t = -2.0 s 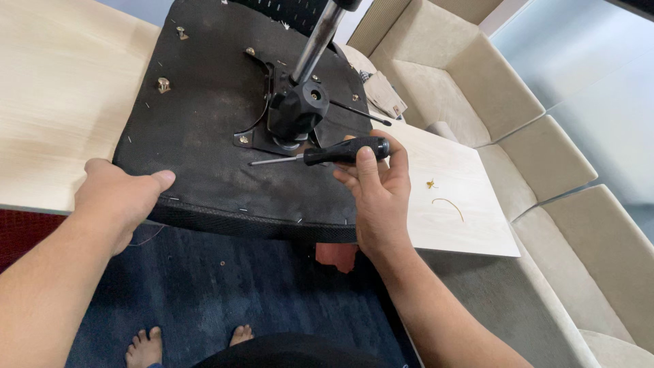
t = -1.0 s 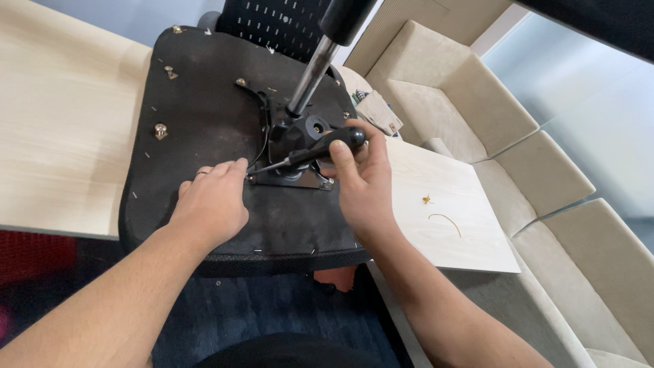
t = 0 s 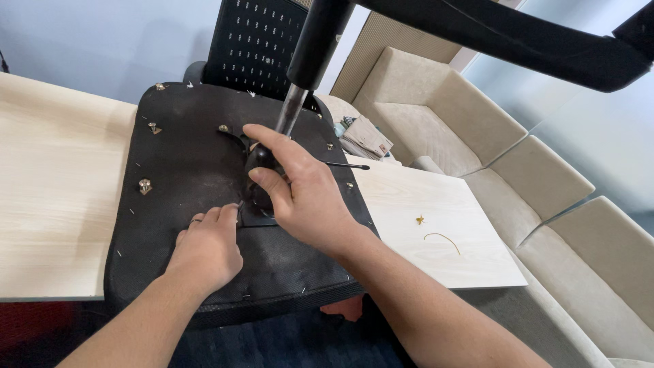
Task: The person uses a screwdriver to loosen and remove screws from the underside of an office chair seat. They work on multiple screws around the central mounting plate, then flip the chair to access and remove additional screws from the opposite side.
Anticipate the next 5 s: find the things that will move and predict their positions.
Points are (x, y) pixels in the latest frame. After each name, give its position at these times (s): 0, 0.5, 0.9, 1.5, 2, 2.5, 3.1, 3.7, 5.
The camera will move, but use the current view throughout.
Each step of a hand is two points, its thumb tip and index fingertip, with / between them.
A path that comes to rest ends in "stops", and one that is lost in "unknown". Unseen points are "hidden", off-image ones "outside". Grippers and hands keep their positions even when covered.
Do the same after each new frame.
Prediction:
black-handled screwdriver: (254, 175) (261, 179) (270, 183) (271, 184) (273, 181) (278, 181) (274, 183) stops
left hand: (227, 247)/(229, 207) (237, 251)/(232, 207) stops
right hand: (253, 173)/(249, 127) (266, 165)/(269, 140) (281, 166)/(285, 145) (289, 165)/(291, 147) (296, 165)/(297, 142) (304, 160)/(303, 133) (302, 167)/(302, 138) (307, 168)/(307, 140) (301, 167)/(301, 146)

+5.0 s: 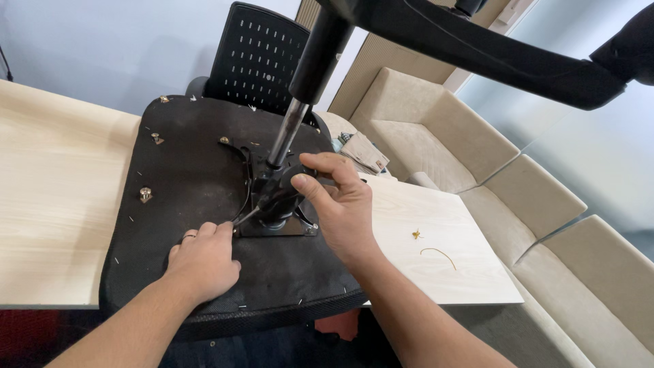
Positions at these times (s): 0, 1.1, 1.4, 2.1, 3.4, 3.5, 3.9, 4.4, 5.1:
black-handled screwdriver: (272, 197) (270, 196) (272, 197) (268, 192) (267, 189) (266, 190) (268, 190) (266, 187) (273, 183)
left hand: (237, 264)/(227, 227) (272, 216)/(262, 201) (269, 219)/(260, 193) (262, 220)/(256, 196) (269, 209)/(256, 192) (268, 210)/(255, 197) (268, 203)/(260, 185) (270, 201)/(260, 189) (270, 203)/(257, 190)
right hand: (299, 179)/(299, 158) (287, 188)/(286, 166) (286, 191)/(289, 174) (286, 189)/(282, 165) (272, 177)/(279, 150) (273, 178)/(276, 148) (277, 178)/(280, 150) (277, 178)/(278, 153) (286, 171)/(288, 144)

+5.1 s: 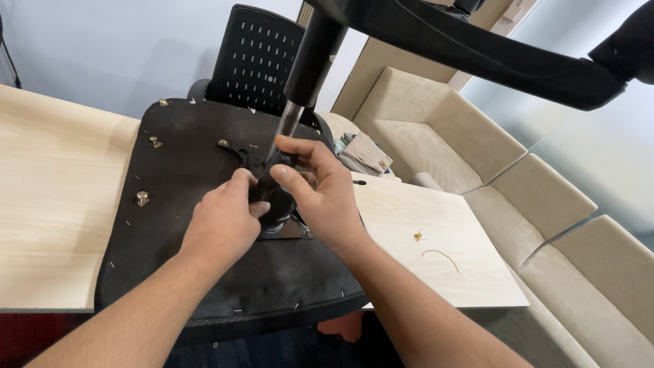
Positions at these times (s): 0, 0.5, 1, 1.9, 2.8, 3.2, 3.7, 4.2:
black-handled screwdriver: (266, 184) (267, 184) (263, 181) (261, 190) (263, 199) stops
left hand: (264, 204)/(251, 192) (269, 206)/(252, 192) (271, 205)/(255, 191) (267, 209)/(255, 196) outside outside outside outside
right hand: (278, 171)/(280, 144) (284, 172)/(282, 148) (280, 173)/(272, 148) (280, 182)/(275, 158) (281, 171)/(282, 146) (281, 174)/(283, 150) (278, 175)/(281, 153) (286, 169)/(286, 146)

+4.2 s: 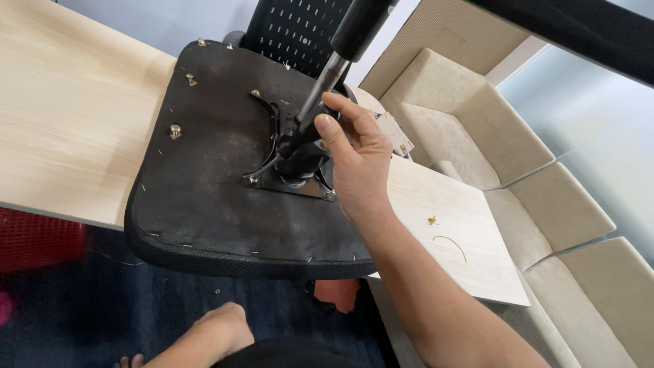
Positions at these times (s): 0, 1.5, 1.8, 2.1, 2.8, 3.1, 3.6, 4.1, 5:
black-handled screwdriver: (293, 145) (290, 129) (293, 129) (296, 131) (303, 128) (302, 130) (303, 134) stops
left hand: (248, 352)/(230, 329) (289, 153)/(284, 139) (299, 153)/(285, 137) (302, 156)/(284, 136) (300, 150)/(294, 135) (299, 153)/(292, 138) (295, 158)/(286, 143) stops
right hand: (321, 121)/(324, 99) (309, 115)/(315, 88) (316, 116)/(319, 92) (314, 115)/(319, 95) (327, 114)/(332, 90) (322, 118)/(332, 98) (320, 119)/(326, 97) (314, 123)/(321, 100) (317, 122)/(321, 97)

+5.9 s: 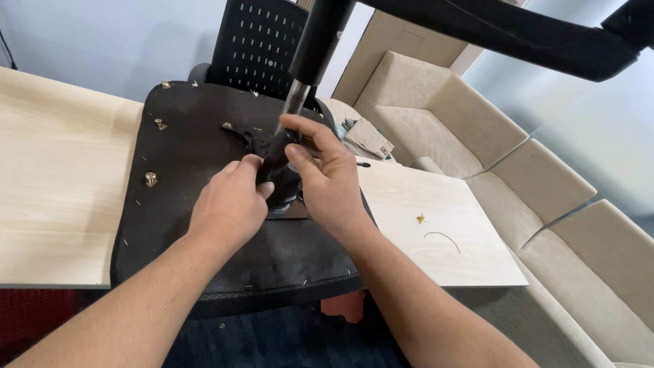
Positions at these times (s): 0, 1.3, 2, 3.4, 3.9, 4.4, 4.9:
left hand: (273, 182)/(260, 163) (280, 180)/(266, 165) (275, 175)/(263, 159) (283, 185)/(274, 170) (284, 182)/(277, 166) (283, 190)/(266, 167) (241, 222)/(248, 207)
right hand: (287, 149)/(281, 119) (295, 143)/(296, 124) (284, 139)/(280, 117) (290, 143)/(292, 122) (288, 135)/(289, 120) (290, 139)/(286, 121) (296, 138)/(293, 117)

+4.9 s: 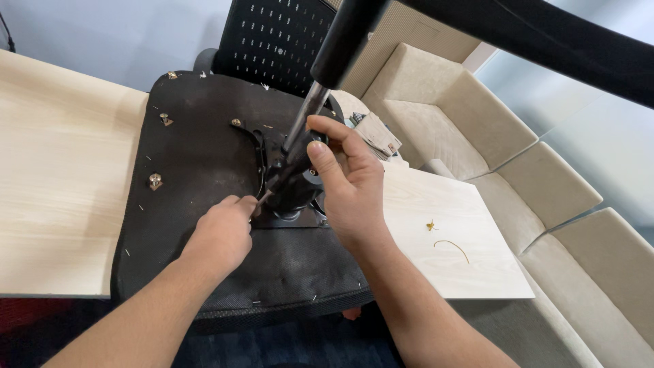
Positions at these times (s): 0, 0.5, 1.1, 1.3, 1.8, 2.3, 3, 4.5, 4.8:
black-handled screwdriver: (289, 172) (276, 170) (278, 176) (285, 176) (292, 176) (297, 176) (303, 186) (305, 187) (307, 190)
left hand: (244, 228)/(251, 210) (252, 224)/(249, 207) (254, 225)/(246, 212) (254, 225)/(243, 215) (255, 223)/(242, 217) (256, 225)/(246, 219) (258, 226)/(242, 220) (245, 226)/(246, 212) (248, 224)/(243, 215)
right hand: (313, 147)/(309, 123) (287, 151)/(282, 125) (288, 157)/(277, 133) (301, 154)/(285, 132) (313, 155)/(297, 130) (305, 167)/(304, 133) (323, 175)/(315, 148) (320, 186)/(322, 152) (325, 181)/(326, 147)

